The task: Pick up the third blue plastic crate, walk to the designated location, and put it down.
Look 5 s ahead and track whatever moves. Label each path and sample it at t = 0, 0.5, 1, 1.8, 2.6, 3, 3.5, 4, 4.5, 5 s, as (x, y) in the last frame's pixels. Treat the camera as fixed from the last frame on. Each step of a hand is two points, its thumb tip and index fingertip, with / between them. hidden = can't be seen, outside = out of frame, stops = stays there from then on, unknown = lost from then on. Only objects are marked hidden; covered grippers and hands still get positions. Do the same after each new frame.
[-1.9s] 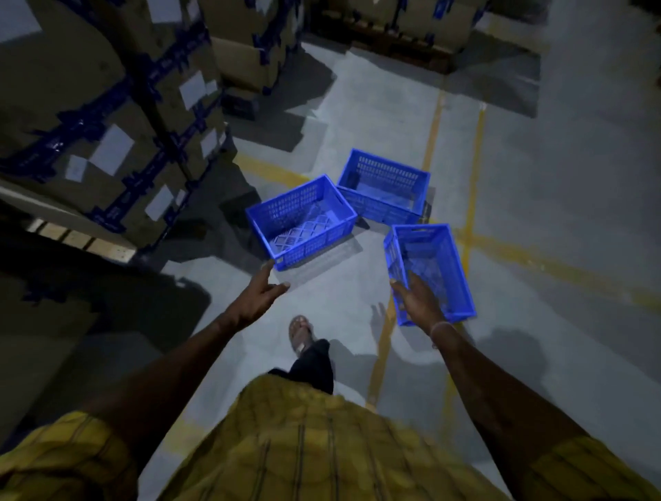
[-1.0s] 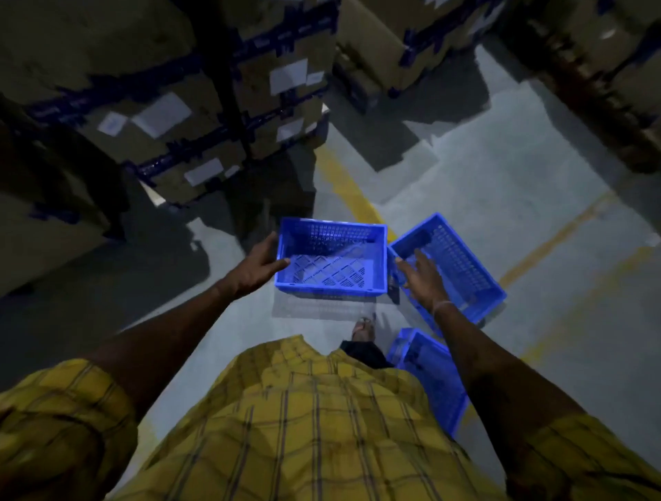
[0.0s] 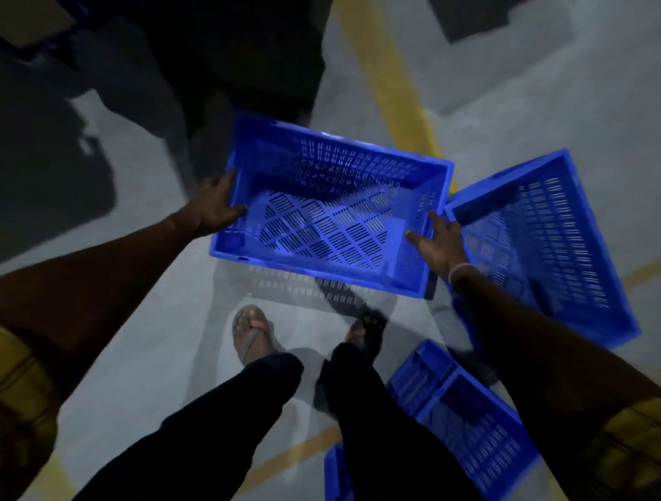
blue plastic crate: (333, 207) (329, 209) (294, 222) hidden outside outside hidden hidden hidden hidden
left hand: (249, 204)/(228, 169) (234, 203)/(227, 160) (83, 198)/(76, 131) unknown
right hand: (407, 231)/(432, 214) (418, 238)/(430, 207) (492, 232)/(488, 171) unknown

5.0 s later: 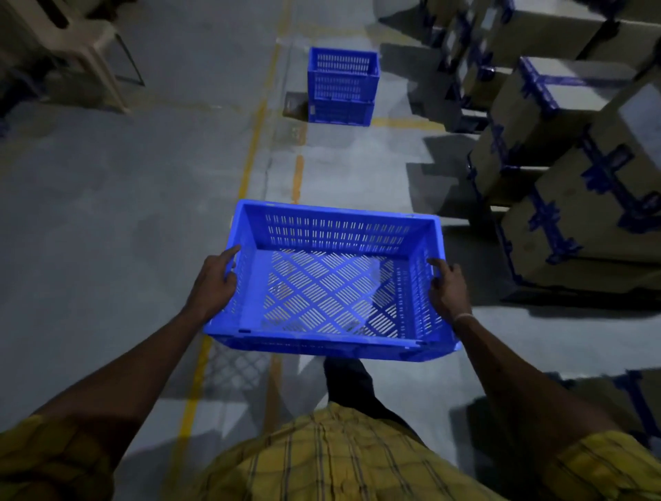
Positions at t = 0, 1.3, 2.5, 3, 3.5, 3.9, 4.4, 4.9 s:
blue plastic crate: (334, 281) (334, 25) outside (346, 10) stops
left hand: (231, 275)/(237, 248) (277, 50)/(280, 37) (304, 10)/(303, 2) (311, 33)/(310, 25) (313, 36)/(311, 29) (326, 33)/(319, 27) (329, 32)/(320, 28) outside
right hand: (437, 288)/(430, 266) (395, 60)/(393, 53) (384, 13)/(388, 3) (380, 34)/(383, 23) (379, 37)/(384, 24) (372, 35)/(381, 24) (370, 32)/(382, 30) (378, 5)/(391, 8)

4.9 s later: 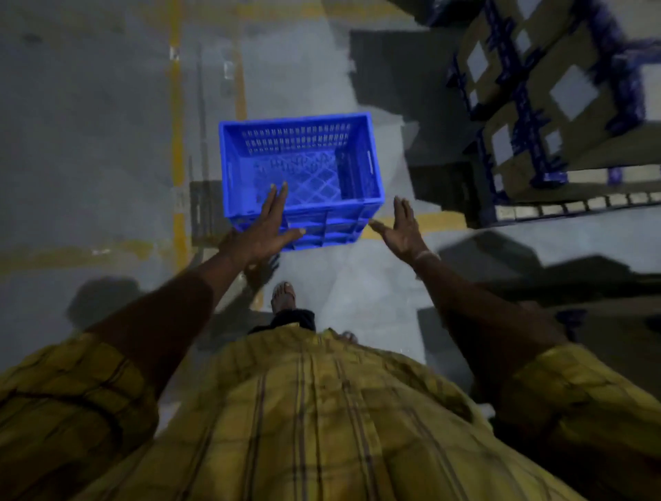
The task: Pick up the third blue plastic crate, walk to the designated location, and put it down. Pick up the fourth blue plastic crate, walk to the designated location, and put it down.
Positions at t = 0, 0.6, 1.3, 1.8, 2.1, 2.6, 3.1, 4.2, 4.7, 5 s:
left hand: (303, 234)/(286, 188) (346, 210)/(353, 164) (400, 374)/(439, 342) outside outside outside outside unknown
right hand: (370, 222)/(399, 202) (426, 249)/(461, 255) outside outside outside outside outside unknown

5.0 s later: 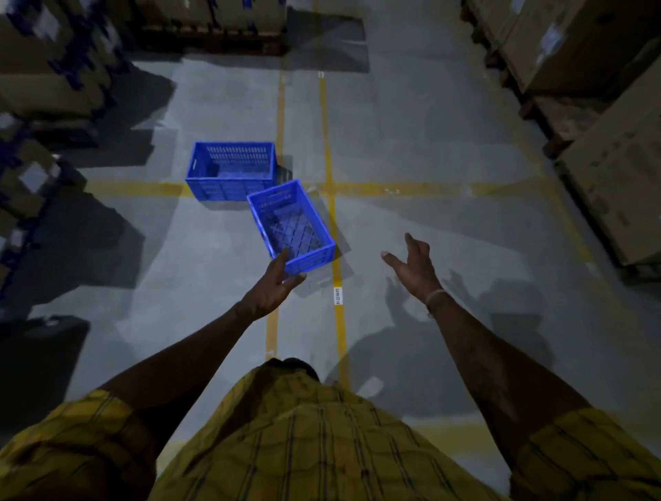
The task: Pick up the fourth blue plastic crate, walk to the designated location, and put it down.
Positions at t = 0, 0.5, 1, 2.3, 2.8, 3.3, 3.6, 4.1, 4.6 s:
blue plastic crate: (290, 226) (290, 226) (290, 226) (290, 226) (288, 226) (288, 239) (285, 235) (273, 208) (265, 227)
left hand: (306, 273)/(287, 245) (315, 178)/(301, 164) (305, 122)/(283, 124) (305, 164)/(291, 185) (311, 222)/(301, 240) (307, 249)/(294, 260) (308, 246)/(291, 255) (310, 210)/(293, 221) (328, 227)/(311, 242)
right hand: (383, 253)/(407, 237) (379, 155)/(395, 147) (337, 105)/(345, 96) (285, 126)/(271, 130) (278, 184)/(267, 184) (276, 195)/(264, 197) (270, 184)/(259, 190) (248, 128)/(233, 136) (223, 132)/(205, 140)

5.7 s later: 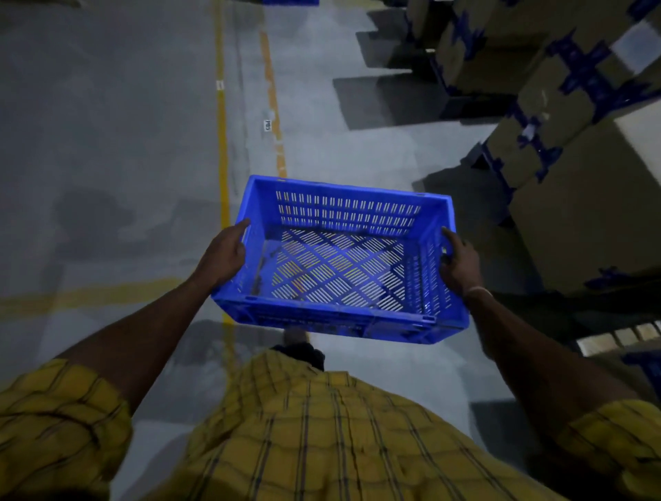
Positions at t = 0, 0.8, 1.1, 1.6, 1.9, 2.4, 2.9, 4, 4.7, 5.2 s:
blue plastic crate: (341, 260) (349, 95) (351, 47) outside outside outside outside outside outside outside
left hand: (238, 246)/(244, 222) (273, 82)/(273, 64) (282, 39)/(278, 19) outside outside outside outside outside outside outside
right hand: (445, 259)/(444, 232) (426, 88)/(422, 76) (421, 35)/(416, 22) outside outside outside outside outside outside outside

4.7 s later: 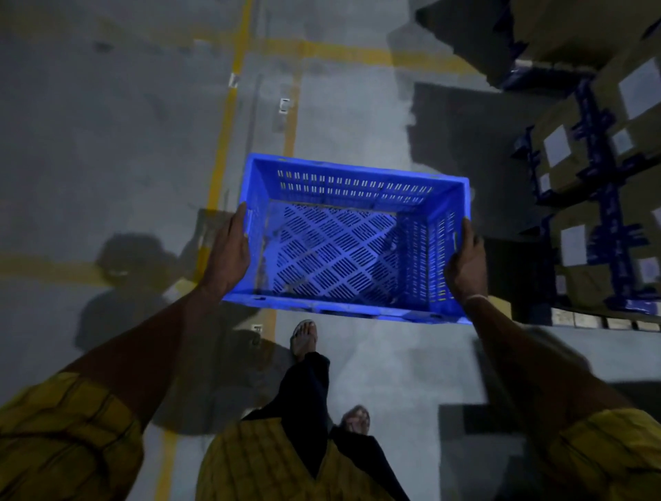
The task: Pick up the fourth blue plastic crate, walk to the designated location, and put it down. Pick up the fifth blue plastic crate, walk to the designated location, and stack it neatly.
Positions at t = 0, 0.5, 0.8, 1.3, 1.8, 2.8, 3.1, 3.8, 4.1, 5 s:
left hand: (244, 235)/(242, 207) (246, 238)/(238, 203) (288, 267)/(270, 228) (295, 272)/(272, 229) (381, 348)/(376, 284) outside/(511, 490) outside outside outside unknown
right hand: (449, 258)/(467, 224) (450, 248)/(470, 212) (425, 269)/(466, 240) (421, 271)/(459, 235) (463, 351)/(505, 326) outside outside outside outside unknown

